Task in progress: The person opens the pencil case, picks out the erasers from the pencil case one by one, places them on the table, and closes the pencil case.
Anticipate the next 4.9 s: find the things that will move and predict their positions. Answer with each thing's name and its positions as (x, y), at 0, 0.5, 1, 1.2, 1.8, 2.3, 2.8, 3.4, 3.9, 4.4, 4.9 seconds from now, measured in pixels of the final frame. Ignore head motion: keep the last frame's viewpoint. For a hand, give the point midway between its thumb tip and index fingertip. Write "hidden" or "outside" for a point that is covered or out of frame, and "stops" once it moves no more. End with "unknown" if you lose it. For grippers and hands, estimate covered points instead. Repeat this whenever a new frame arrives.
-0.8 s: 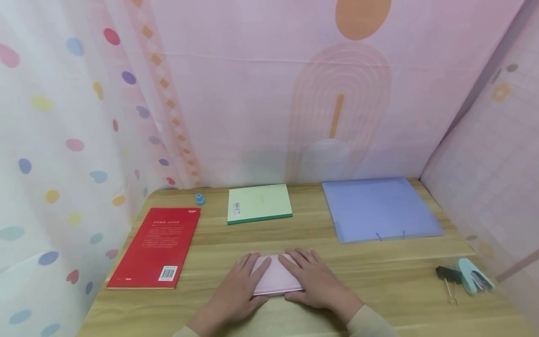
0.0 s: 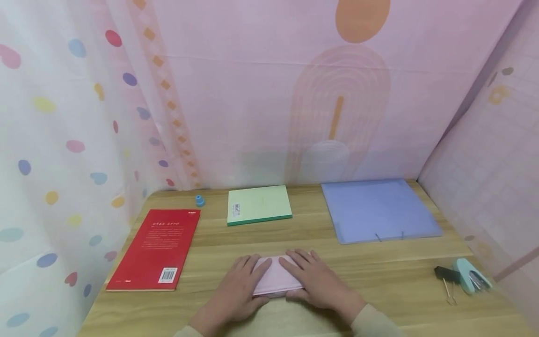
pink pencil case: (276, 276) (276, 275) (277, 273) (277, 268) (277, 268) (277, 269) (269, 258) (259, 251) (259, 252) (254, 254) (254, 254)
long white eraser: hidden hidden (299, 262) (299, 262) (299, 262) (299, 262) (289, 254) (280, 247) (280, 246) (274, 250) (297, 239)
small white eraser: hidden hidden (303, 283) (303, 283) (303, 283) (303, 283) (294, 274) (285, 264) (279, 264) stops
cream eraser: hidden hidden (282, 286) (282, 286) (282, 286) (282, 286) (275, 277) (265, 268) (258, 268) stops
pink eraser: hidden hidden (255, 289) (255, 289) (255, 289) (255, 289) (249, 282) (240, 274) (233, 274) stops
grayish-white eraser: hidden hidden (276, 267) (276, 267) (276, 267) (276, 267) (268, 260) (258, 252) (250, 251) stops
dark teal eraser: hidden hidden (253, 270) (253, 270) (253, 270) (253, 270) (246, 265) (238, 258) (230, 257) stops
left hand: (260, 276) (242, 275) (237, 273) (236, 271) (234, 277) (239, 279) (235, 270) (225, 265) (224, 266) (220, 268) (219, 268)
right hand: (269, 274) (278, 271) (286, 245) (285, 234) (296, 235) (300, 271) (285, 260) (275, 250) (273, 245) (267, 249) (289, 239)

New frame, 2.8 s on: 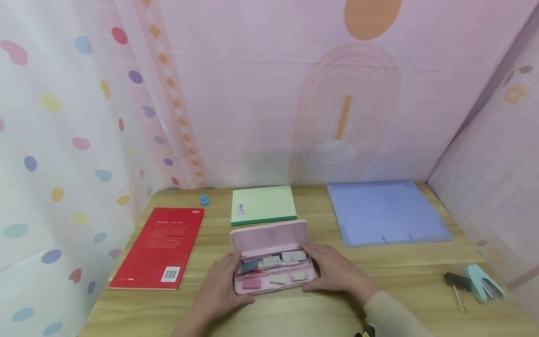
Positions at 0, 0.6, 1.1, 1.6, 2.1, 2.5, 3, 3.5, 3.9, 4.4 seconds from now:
pink pencil case: (272, 259) (263, 252) (262, 253) (258, 255) (258, 255) (256, 252) stops
long white eraser: (293, 256) (284, 248) (283, 248) (277, 251) (301, 241) (317, 242) (313, 242) stops
small white eraser: (298, 276) (288, 266) (282, 266) stops
cream eraser: (278, 279) (268, 270) (261, 270) stops
pink eraser: (252, 284) (243, 275) (235, 275) stops
grayish-white eraser: (271, 261) (261, 253) (253, 253) stops
dark teal eraser: (248, 266) (240, 259) (232, 258) stops
left hand: (238, 271) (228, 266) (227, 267) (223, 268) stops
right hand: (288, 262) (279, 251) (276, 246) (270, 250) (293, 240) (307, 238) (298, 241) (297, 240) (274, 263) (270, 264)

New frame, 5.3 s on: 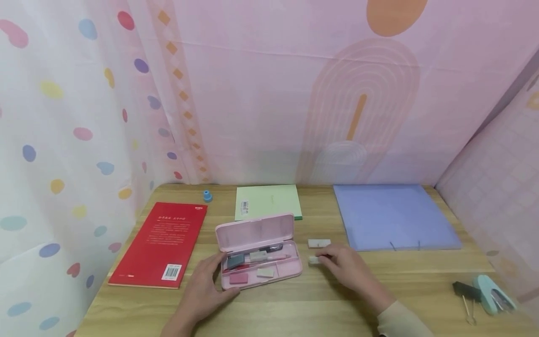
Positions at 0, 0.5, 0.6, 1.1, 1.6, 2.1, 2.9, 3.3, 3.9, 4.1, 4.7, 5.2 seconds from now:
cream eraser: (265, 272) (265, 272) (265, 272) (265, 272) (265, 272) (265, 272) (265, 272) (263, 273) (285, 273) (293, 273) (316, 274) (318, 271)
right hand: (302, 256) (305, 260) (305, 260) (301, 257) (303, 258) (302, 257) (282, 261) (254, 274) (249, 276) (250, 275) (302, 268) (306, 271)

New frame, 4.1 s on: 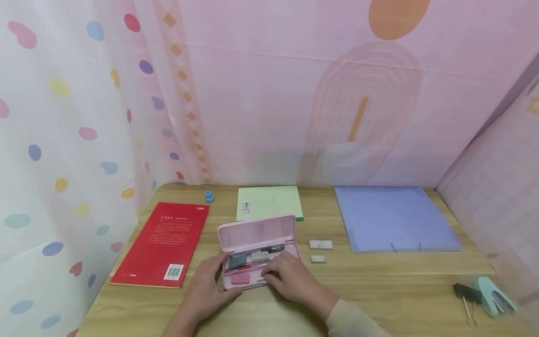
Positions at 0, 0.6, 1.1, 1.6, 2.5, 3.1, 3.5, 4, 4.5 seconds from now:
cream eraser: (294, 274) (317, 274) (319, 272) stops
right hand: (251, 275) (303, 269) (307, 271) (307, 269) (307, 268) (306, 261) (259, 268) (231, 277) (228, 279)

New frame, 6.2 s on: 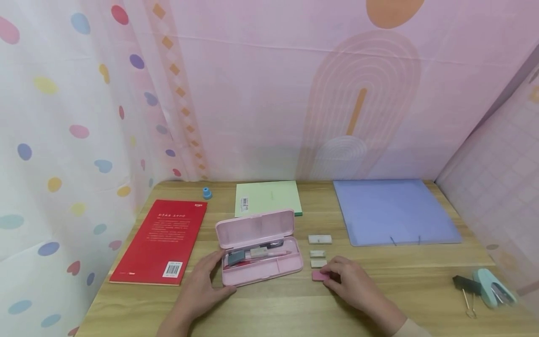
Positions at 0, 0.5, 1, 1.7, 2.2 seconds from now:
right hand: (307, 276) (307, 276) (309, 272) (249, 251) (246, 251)

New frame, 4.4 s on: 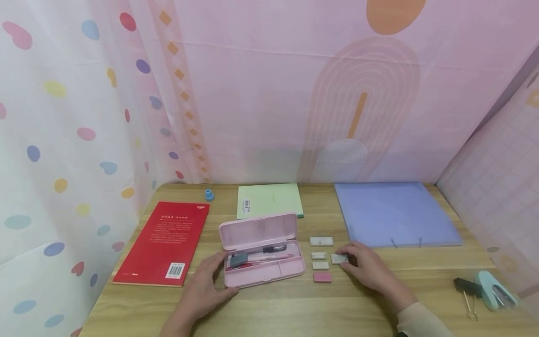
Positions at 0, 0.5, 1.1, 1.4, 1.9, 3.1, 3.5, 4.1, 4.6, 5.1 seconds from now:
dark teal eraser: (239, 259) (239, 259) (239, 259) (238, 258) (237, 259) (343, 275) stops
right hand: (324, 258) (325, 252) (240, 259) (229, 259) (228, 256) (330, 272) (330, 273) (330, 272) (327, 231) (273, 216)

